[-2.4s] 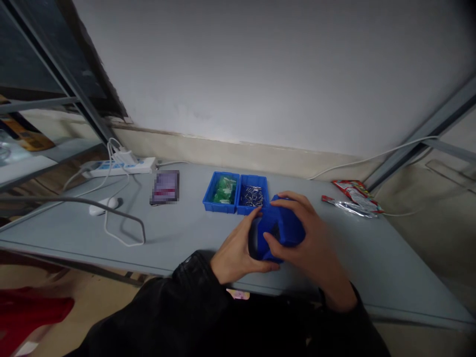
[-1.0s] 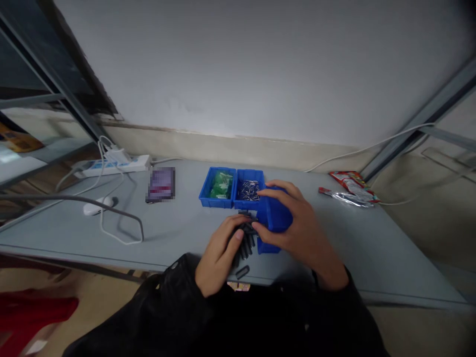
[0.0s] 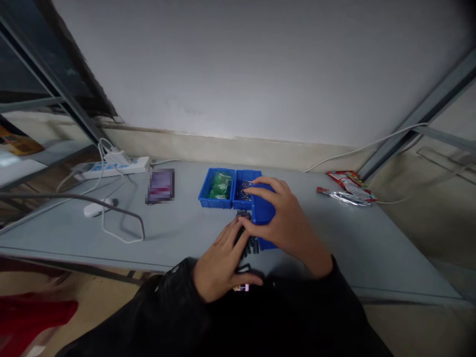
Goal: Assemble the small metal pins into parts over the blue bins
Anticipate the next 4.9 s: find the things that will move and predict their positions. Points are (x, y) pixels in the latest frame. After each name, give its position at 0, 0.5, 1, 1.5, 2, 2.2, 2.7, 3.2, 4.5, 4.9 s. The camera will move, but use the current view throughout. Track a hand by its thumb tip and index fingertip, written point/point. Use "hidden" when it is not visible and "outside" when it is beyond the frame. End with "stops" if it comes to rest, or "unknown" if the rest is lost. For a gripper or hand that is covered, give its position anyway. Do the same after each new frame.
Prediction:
blue plastic bin: (265, 214) (282, 206) (294, 181) (285, 189) (276, 194) (275, 196) (275, 196) (275, 196) (274, 193) (274, 191)
pile of gray plastic parts: (248, 242) (254, 243) (256, 234) (253, 232) (247, 230) stops
left hand: (261, 287)/(254, 225) (270, 268)/(262, 219) (272, 254)/(277, 237) (270, 252)/(277, 232) (235, 203)/(237, 196) (235, 205)/(236, 196) (234, 206)/(234, 196) (235, 203)/(235, 196) (235, 204)/(238, 201) (236, 203)/(239, 199)
right hand: (246, 217)/(246, 192) (261, 203)/(262, 178) (305, 162)/(311, 152) (295, 177)/(294, 173) (280, 175)/(277, 172) (277, 176)/(275, 175) (278, 175)/(275, 177) (278, 176)/(275, 178) (275, 174)/(273, 176) (276, 169)/(274, 173)

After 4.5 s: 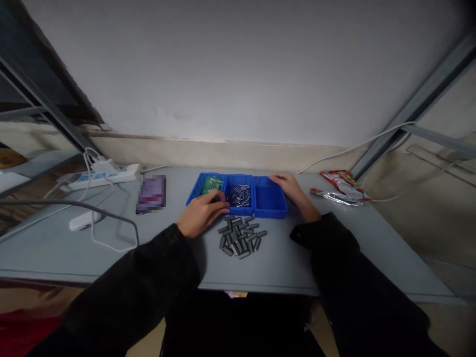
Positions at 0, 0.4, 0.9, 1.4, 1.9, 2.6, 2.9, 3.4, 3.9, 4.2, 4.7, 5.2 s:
blue plastic bin: (269, 196) (269, 194) (270, 183) stops
small gray plastic part: hidden hidden hidden hidden hidden (261, 200) (249, 173) (243, 187) stops
left hand: (228, 211)/(231, 207) (229, 209)/(233, 205) (235, 264)/(246, 227) (247, 265)/(259, 228) (243, 263)/(255, 235) (243, 212)/(249, 197) (244, 177)/(240, 174) (240, 189)/(242, 184) (238, 192)/(240, 187) (238, 192)/(240, 186) (241, 195)/(244, 188) (240, 192)/(241, 186)
right hand: (269, 177)/(267, 179) (269, 172)/(268, 176) (259, 226)/(258, 225) (259, 242)/(256, 242) (260, 246)/(256, 245) (266, 202)/(260, 199) (253, 178)/(247, 174) (246, 189)/(241, 185) (247, 189)/(240, 189) (245, 190)/(240, 186) (245, 188)/(246, 194) (246, 191)/(241, 187)

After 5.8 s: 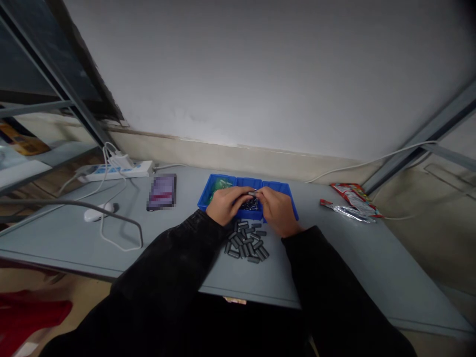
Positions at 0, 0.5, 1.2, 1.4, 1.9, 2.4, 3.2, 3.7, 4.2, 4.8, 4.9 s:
small gray plastic part: (255, 194) (255, 195) (274, 184) (281, 192) (270, 198) stops
small metal pin: (251, 194) (251, 195) (269, 184) (277, 191) hidden hidden hidden hidden hidden hidden hidden
left hand: (250, 197)/(254, 191) (251, 197)/(254, 192) (252, 198)/(254, 194) (250, 206)/(253, 204) (230, 226)/(232, 223) (230, 224)/(231, 222) (252, 193)/(254, 189) (253, 197)/(255, 191) stops
right hand: (258, 195)/(255, 198) (258, 195)/(254, 196) (274, 186)/(273, 188) (281, 190)/(281, 193) (278, 195)/(273, 194) (271, 198)/(268, 197) (259, 194)/(257, 187) (260, 194)/(257, 195) stops

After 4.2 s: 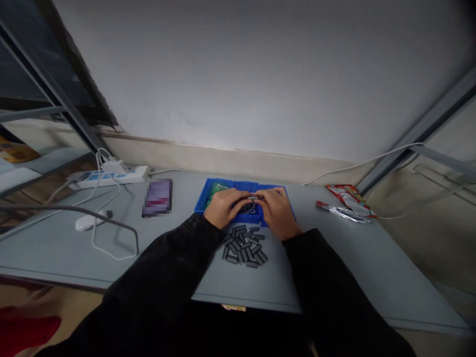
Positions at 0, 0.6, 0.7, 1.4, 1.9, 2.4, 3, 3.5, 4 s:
small gray plastic part: (255, 197) (255, 196) (255, 197) (256, 198) (255, 197) (275, 188) (273, 196) (270, 197) (266, 197)
small metal pin: (250, 198) (250, 196) (251, 198) (252, 199) (252, 198) (270, 188) hidden hidden hidden
left hand: (249, 201)/(252, 196) (250, 201)/(253, 196) (251, 202)/(254, 196) (250, 203)/(254, 199) (249, 202)/(253, 196) (249, 207)/(252, 205) (242, 232)/(245, 231) (241, 229)/(245, 230) (242, 229)/(242, 229)
right hand: (256, 199)/(253, 199) (255, 199)/(254, 199) (255, 198)/(255, 201) (258, 197)/(254, 202) (256, 198)/(252, 201) (274, 188)/(273, 190) (275, 195)/(270, 198) stops

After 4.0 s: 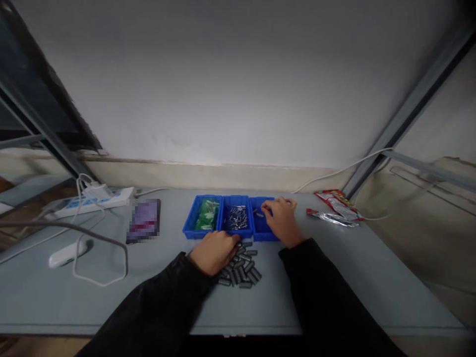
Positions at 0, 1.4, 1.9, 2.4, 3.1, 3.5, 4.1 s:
left hand: (236, 247)/(236, 247) (243, 218)/(245, 211) (244, 219)/(247, 213) (240, 219)/(245, 214) (236, 212)/(240, 207) stops

